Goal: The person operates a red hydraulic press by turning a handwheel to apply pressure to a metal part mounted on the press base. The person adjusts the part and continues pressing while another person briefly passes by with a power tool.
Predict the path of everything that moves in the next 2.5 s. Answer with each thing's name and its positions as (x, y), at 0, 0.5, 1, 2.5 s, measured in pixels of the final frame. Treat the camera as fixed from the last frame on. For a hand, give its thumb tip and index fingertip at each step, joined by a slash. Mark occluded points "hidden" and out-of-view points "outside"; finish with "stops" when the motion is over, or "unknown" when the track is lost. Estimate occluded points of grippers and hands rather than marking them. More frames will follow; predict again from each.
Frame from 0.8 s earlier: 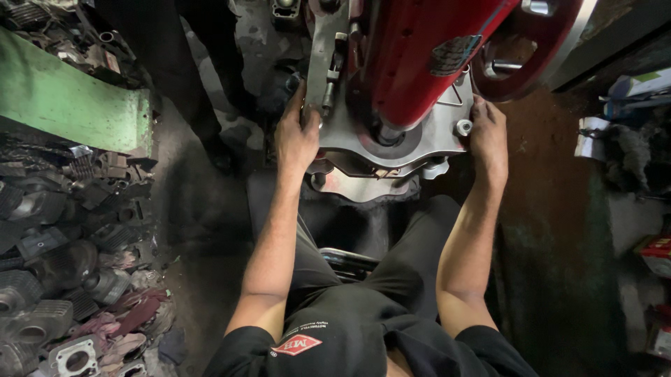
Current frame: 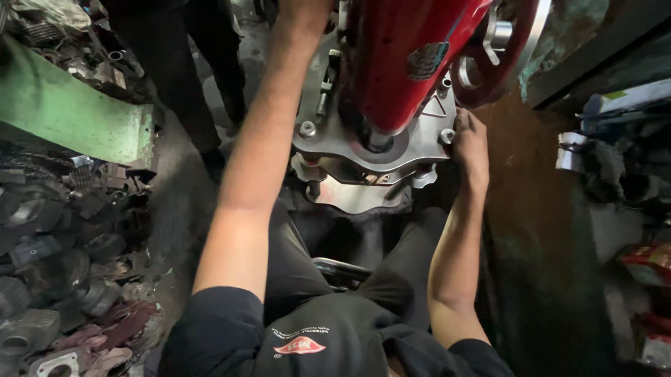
red handwheel with silver rim: (503, 38) (503, 38) (503, 38) (506, 21)
right hand: (462, 106)/(444, 108) (460, 106)/(443, 106) (460, 104)/(446, 112) outside/(560, 3)

